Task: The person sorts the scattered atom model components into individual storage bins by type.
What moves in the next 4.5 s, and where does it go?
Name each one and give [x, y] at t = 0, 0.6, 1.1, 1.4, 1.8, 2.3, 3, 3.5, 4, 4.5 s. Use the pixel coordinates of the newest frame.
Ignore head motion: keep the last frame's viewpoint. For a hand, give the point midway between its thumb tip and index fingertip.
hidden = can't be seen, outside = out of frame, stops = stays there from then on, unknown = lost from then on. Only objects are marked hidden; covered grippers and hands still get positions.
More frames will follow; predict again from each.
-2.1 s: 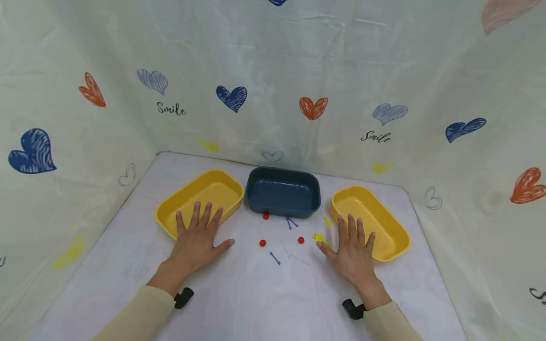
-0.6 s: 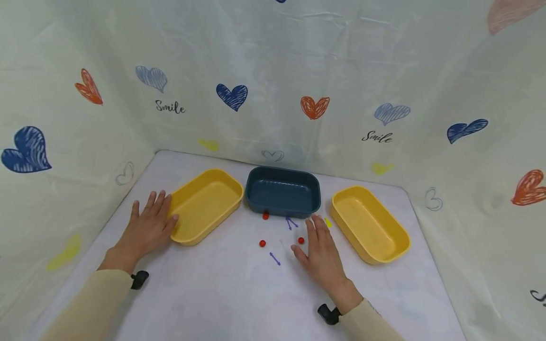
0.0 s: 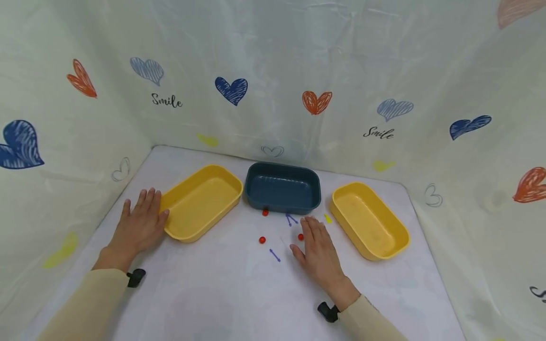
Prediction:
small red atom ball: [262, 240] [262, 240] [262, 240] [262, 240] [262, 240] [262, 240] [262, 240] [261, 240] [251, 223] [221, 209]
right hand: [294, 235] [288, 240] [286, 241] [287, 241] [286, 241] [290, 240] [265, 240] [260, 241] [250, 225] [221, 210]

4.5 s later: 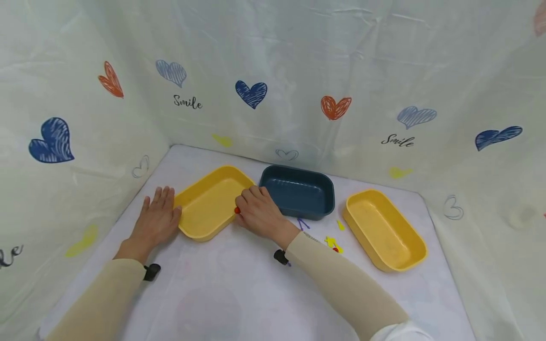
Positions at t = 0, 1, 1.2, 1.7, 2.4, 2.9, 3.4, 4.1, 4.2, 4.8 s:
small red atom ball: [237, 210] [212, 198] [209, 197] [195, 203] stops
right hand: [236, 211] [212, 200] [210, 200] [208, 200] [263, 199] [312, 235] [315, 243] [336, 255] stops

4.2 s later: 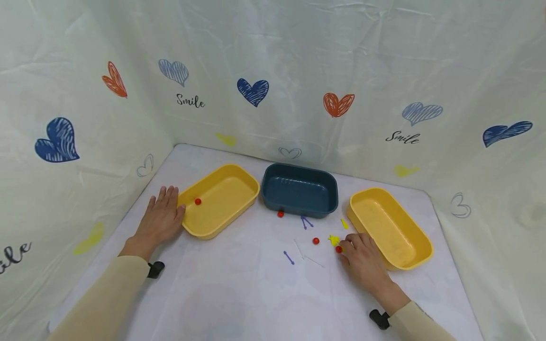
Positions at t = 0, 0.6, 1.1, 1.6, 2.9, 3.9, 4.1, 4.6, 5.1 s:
small red atom ball: [339, 249] [339, 250] [335, 245] [314, 234] [229, 203] [205, 227] stops
right hand: [340, 254] [339, 253] [335, 248] [315, 236] [231, 203] [214, 205] [217, 203] [245, 205] [291, 219]

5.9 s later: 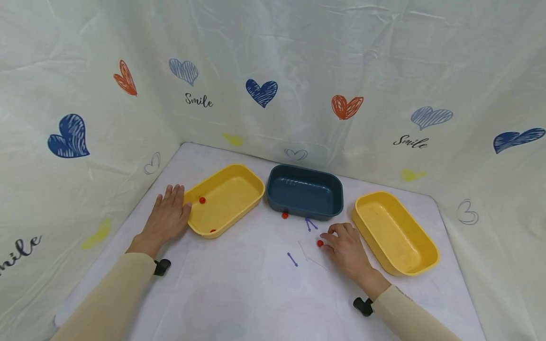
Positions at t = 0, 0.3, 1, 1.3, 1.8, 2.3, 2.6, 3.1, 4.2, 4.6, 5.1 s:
small red atom ball: [320, 243] [321, 243] [317, 238] [311, 236] [303, 232] [291, 224] [272, 212] [240, 198] [213, 227] stops
right hand: [320, 245] [320, 247] [316, 239] [311, 238] [304, 235] [290, 226] [271, 214] [238, 201] [219, 204] [221, 203] [233, 198]

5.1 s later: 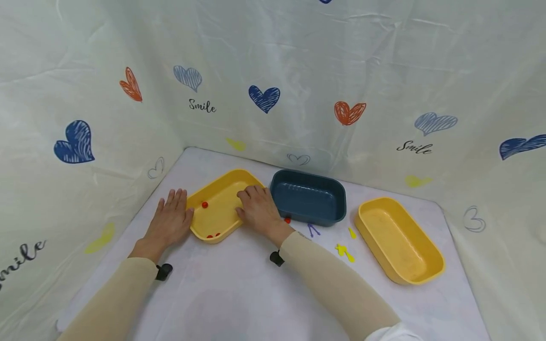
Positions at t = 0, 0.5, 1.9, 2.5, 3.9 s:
small red atom ball: [288, 221] hidden hidden hidden [259, 216]
right hand: [235, 203] [257, 215] [283, 226] [283, 225] [258, 216]

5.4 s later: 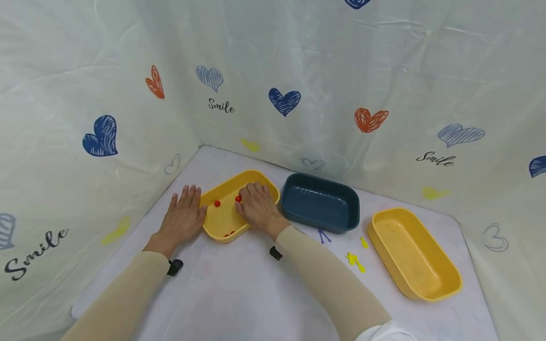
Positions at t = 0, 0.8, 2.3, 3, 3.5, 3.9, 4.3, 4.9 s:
small red atom ball: [238, 199] [238, 200] [232, 233] stops
right hand: [237, 200] [236, 202] [240, 198] [255, 193] [285, 201] [315, 216] [340, 233] [350, 243]

